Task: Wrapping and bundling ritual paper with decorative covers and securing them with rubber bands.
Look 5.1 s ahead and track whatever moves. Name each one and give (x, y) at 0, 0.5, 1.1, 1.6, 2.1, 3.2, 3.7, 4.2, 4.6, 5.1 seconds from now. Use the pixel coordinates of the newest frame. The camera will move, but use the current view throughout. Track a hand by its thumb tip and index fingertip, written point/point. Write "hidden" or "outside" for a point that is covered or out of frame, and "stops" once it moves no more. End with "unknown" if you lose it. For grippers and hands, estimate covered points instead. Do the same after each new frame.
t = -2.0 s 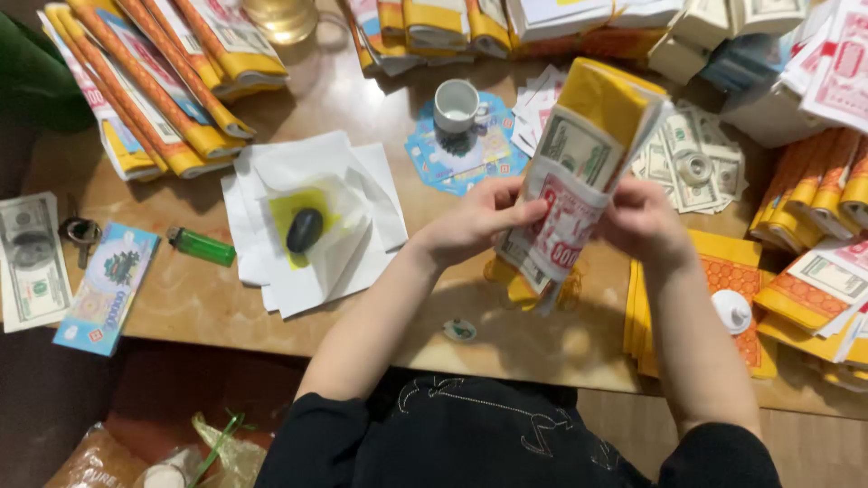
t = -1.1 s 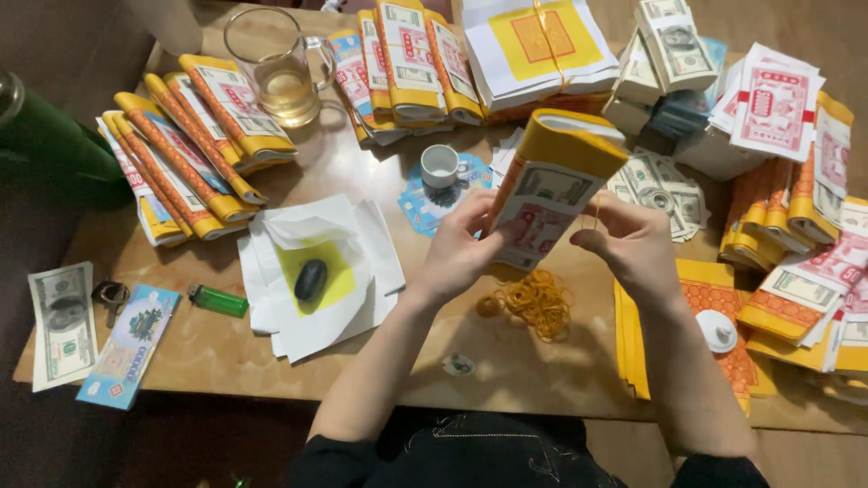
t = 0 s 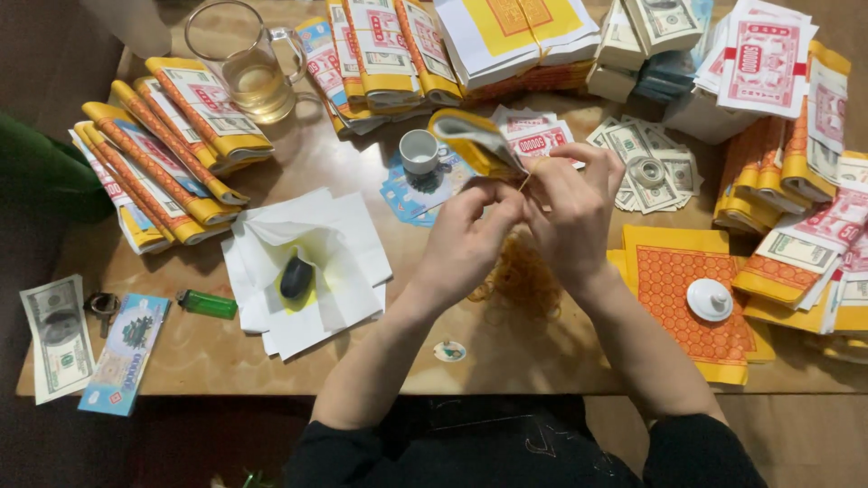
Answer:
yellow paper bundle with dollar and red notes: (481, 149) (593, 153) (558, 123) (492, 137) (474, 170) (323, 159) (277, 138) (227, 115) stops
rubber band: (525, 180) (508, 118) (547, 139) hidden hidden hidden hidden hidden hidden hidden
white ceramic lid: (709, 300) (709, 300) (709, 300) (709, 300) (709, 300) (709, 300) (709, 300) (709, 300) (711, 299) (728, 313)
left hand: (515, 207)/(525, 210) (422, 155)/(469, 103) (512, 171)/(499, 119) (477, 115)/(488, 119) (494, 136)/(498, 127) (342, 137)/(353, 125) unknown
right hand: (517, 189)/(528, 163) (582, 168)/(595, 150) (576, 133)/(572, 118) (535, 172)/(528, 154) (514, 190)/(507, 183) (449, 241)/(438, 240) (479, 260)/(466, 259) (695, 234)/(680, 235) (724, 292)/(734, 283) (739, 307)/(751, 300)

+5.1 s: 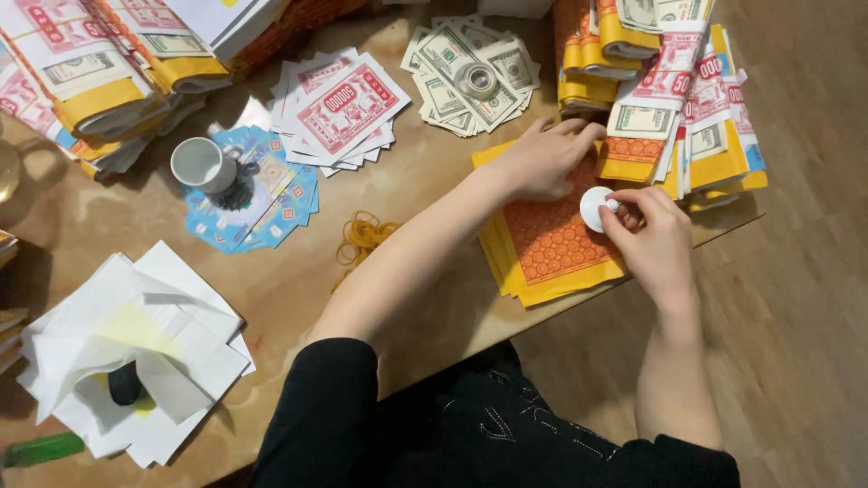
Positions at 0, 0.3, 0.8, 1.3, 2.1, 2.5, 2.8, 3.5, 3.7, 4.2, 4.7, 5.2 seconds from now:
white ceramic lid: (599, 209) (607, 204) (576, 206) (549, 225) stops
orange patterned yellow paper sheets: (559, 224) (556, 224) (533, 280) (369, 337) outside stops
white paper sheets with yellow square: (133, 359) (133, 359) (133, 359) (133, 359) (133, 359) (133, 359) (133, 359) (118, 358) (105, 369) (77, 399) (149, 392) (364, 329)
black oval case: (125, 384) (125, 384) (125, 384) (125, 384) (125, 384) (110, 399) (98, 391) (86, 393) (84, 395) (69, 384) (72, 397) (72, 397)
left hand: (571, 180)/(603, 132) (557, 193)/(600, 140) (477, 242)/(485, 220) (315, 335)/(311, 302) outside/(12, 487) (35, 466)/outside (8, 474)/outside (22, 475)/outside outside outside outside (267, 413)/(237, 364)
right hand: (603, 209)/(612, 196) (614, 205)/(621, 192) (583, 208)/(593, 191) (447, 291)/(440, 252) (136, 428)/(109, 421) (101, 437)/(8, 458) (93, 425)/(22, 432) (80, 426)/(25, 422) (80, 425)/(26, 420) (82, 406)/(23, 401) outside (285, 324)/(299, 303)

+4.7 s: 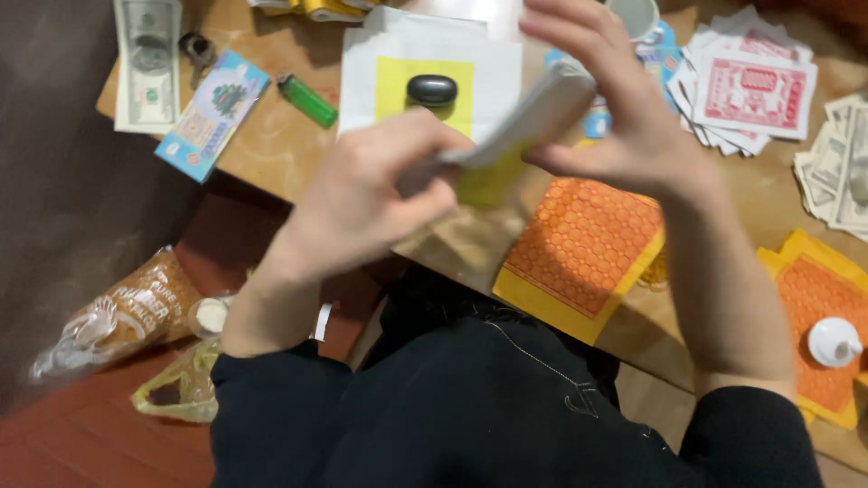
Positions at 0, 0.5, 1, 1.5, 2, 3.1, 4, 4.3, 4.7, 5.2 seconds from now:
orange patterned yellow paper sheets: (583, 251) (583, 251) (583, 251) (591, 164) (792, 167) (795, 239) (730, 220) (803, 239) (840, 250) (862, 253)
white paper sheets with yellow square: (502, 142) (578, 254) (582, 245) (585, 244) (687, 189) (637, 268) (659, 236) (743, 185) (750, 183) (723, 182)
left hand: (439, 171)/(456, 142) (551, 238)/(558, 187) (542, 239)/(553, 196) (547, 240)/(556, 186) (587, 191)/(604, 163) (612, 180)/(648, 180) (667, 174)/(695, 201) (685, 194)/(684, 190) (701, 219)/(694, 185) (724, 242)/(718, 198)
right hand: (528, 152)/(533, 45) (632, 199)/(637, 195) (629, 186)/(640, 178) (611, 187)/(619, 174) (797, 199)/(809, 186) (787, 263)/(773, 239) outside/(809, 158) (803, 197)/(774, 161) (816, 210)/(780, 163) (774, 217)/(748, 180)

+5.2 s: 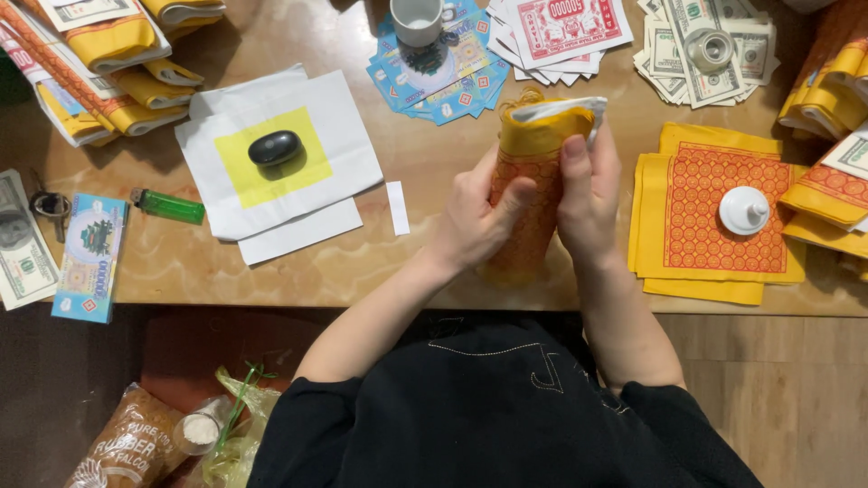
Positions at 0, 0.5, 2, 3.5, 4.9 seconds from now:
orange patterned yellow paper sheets: (532, 190) (526, 191) (548, 182) (559, 164) (513, 138)
white paper sheets with yellow square: (570, 108) (583, 107) (583, 78) hidden hidden
left hand: (541, 183)/(533, 140) (519, 151)/(527, 159) (539, 153)/(551, 152) (547, 186)/(556, 164) (520, 156)/(522, 136)
right hand: (574, 141)/(555, 110) (552, 127)/(537, 115) (588, 108)/(569, 61) (560, 100)/(546, 76) unknown

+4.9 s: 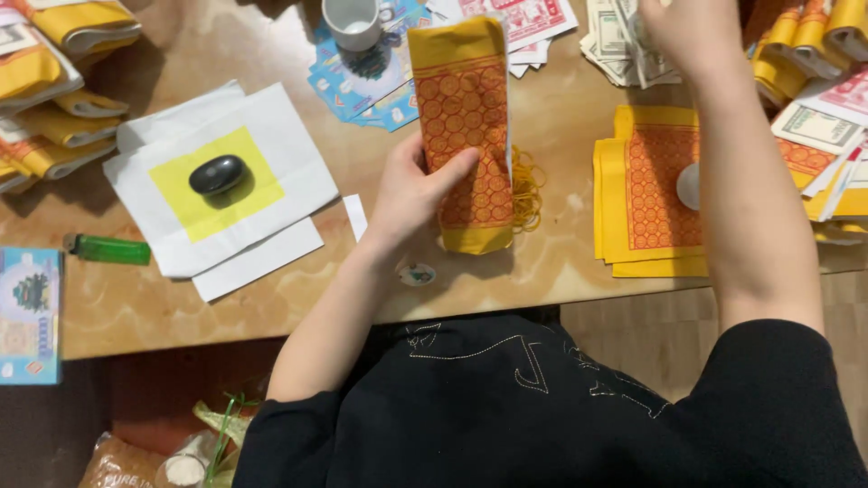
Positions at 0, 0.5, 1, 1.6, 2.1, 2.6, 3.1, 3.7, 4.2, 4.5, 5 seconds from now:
orange patterned yellow paper sheets: (464, 136) (458, 128) (454, 131) (473, 143) (482, 159) (489, 163) (490, 166) (458, 141) (454, 136) (459, 138) (253, 147)
imitation hundred-dollar note: hidden (634, 9) (661, 8) (512, 161) (503, 164) (493, 174) (493, 178) (458, 148) (457, 149) (458, 152) (248, 155)
left hand: (472, 154)/(473, 132) (469, 145)/(468, 121) (462, 145)/(460, 124) (484, 162)/(487, 121) (464, 145)/(494, 123) (467, 142)/(496, 131) (482, 164)/(492, 139) (442, 141)/(440, 103) (439, 140)/(439, 104) (439, 147)/(432, 103) (234, 159)/(225, 122)

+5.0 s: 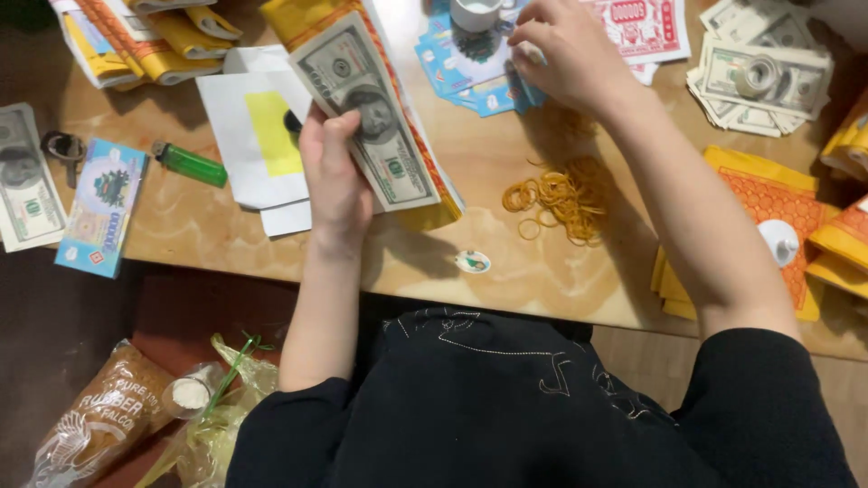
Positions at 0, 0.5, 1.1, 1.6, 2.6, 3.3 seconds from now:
orange patterned yellow paper sheets: (369, 108) (388, 114) (388, 116) (405, 117) (437, 111) (448, 122)
imitation hundred-dollar note: (366, 114) (383, 115) (382, 119) (394, 118) (444, 117) (455, 138)
blue imitation banknote: (481, 54) (475, 46) (482, 41) (470, 72) hidden hidden
left hand: (349, 115)/(350, 78) (363, 112)/(370, 78) (367, 115)/(375, 83) (379, 111)/(387, 76) (426, 120)/(412, 77) (445, 77)/(467, 66)
right hand: (520, 57)/(522, 45) (517, 67)/(515, 45) (520, 36)/(522, 32) (478, 66)/(492, 71) (474, 96)/(465, 68) (477, 134)/(485, 87)

